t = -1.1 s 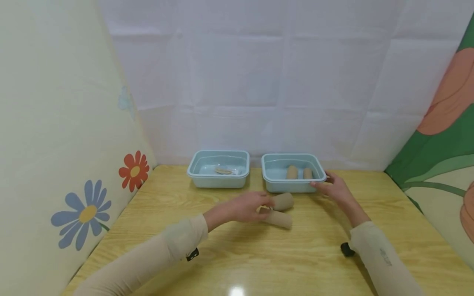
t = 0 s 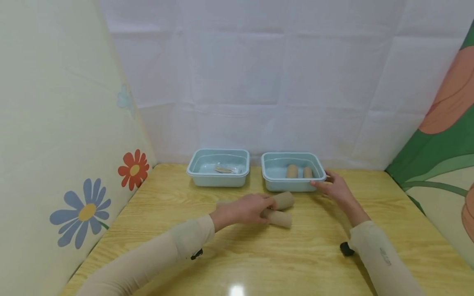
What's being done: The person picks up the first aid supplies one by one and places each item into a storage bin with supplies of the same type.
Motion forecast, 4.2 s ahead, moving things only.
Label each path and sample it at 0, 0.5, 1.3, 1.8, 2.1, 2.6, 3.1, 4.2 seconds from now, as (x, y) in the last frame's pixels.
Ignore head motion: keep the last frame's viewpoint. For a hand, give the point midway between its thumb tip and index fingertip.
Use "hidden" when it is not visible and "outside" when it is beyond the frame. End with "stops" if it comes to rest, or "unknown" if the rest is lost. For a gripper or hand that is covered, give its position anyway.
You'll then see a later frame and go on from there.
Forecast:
long tan bandage roll: (276, 218) (276, 218) (276, 220) (284, 216) (289, 210) (295, 192) (297, 178) (286, 161)
left hand: (256, 214) (257, 214) (256, 215) (264, 211) (267, 206) (274, 191) (275, 180) (266, 166)

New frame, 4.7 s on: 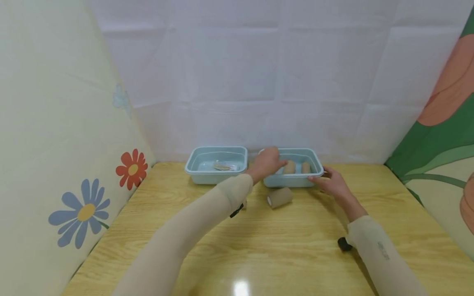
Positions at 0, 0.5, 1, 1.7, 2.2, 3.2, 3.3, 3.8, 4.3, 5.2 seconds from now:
short thick tan bandage roll: (279, 197) (279, 197) (279, 197) (279, 197) (279, 197) (282, 196) (282, 196) (282, 196) (283, 196) (287, 184)
left hand: (267, 163) (266, 160) (268, 166) (270, 184) (269, 189) (268, 193) (268, 193) (268, 193) (268, 193) (272, 184)

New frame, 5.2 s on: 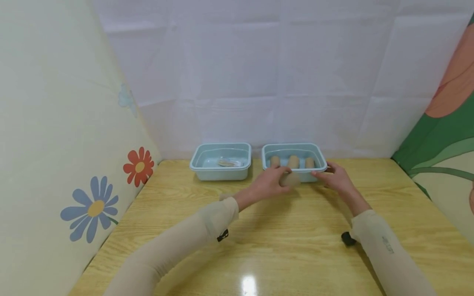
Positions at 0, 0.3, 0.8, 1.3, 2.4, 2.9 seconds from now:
short thick tan bandage roll: (290, 180) (290, 179) (292, 171) (290, 164) (281, 150) hidden
left hand: (275, 179) (275, 178) (277, 170) (275, 162) (266, 149) (270, 146)

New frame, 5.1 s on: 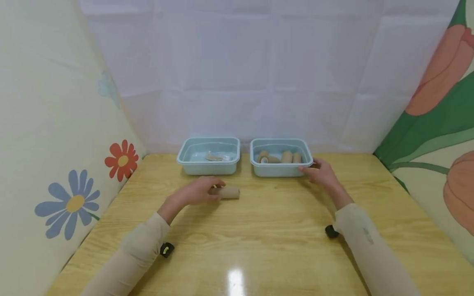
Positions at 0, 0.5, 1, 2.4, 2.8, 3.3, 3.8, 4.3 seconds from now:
long tan bandage roll: (224, 193) (224, 192) (224, 192) (235, 187) (245, 180) (257, 171) (266, 164) (279, 159)
left hand: (209, 190) (207, 191) (207, 191) (218, 185) (229, 177) (241, 170) (249, 162) (260, 158)

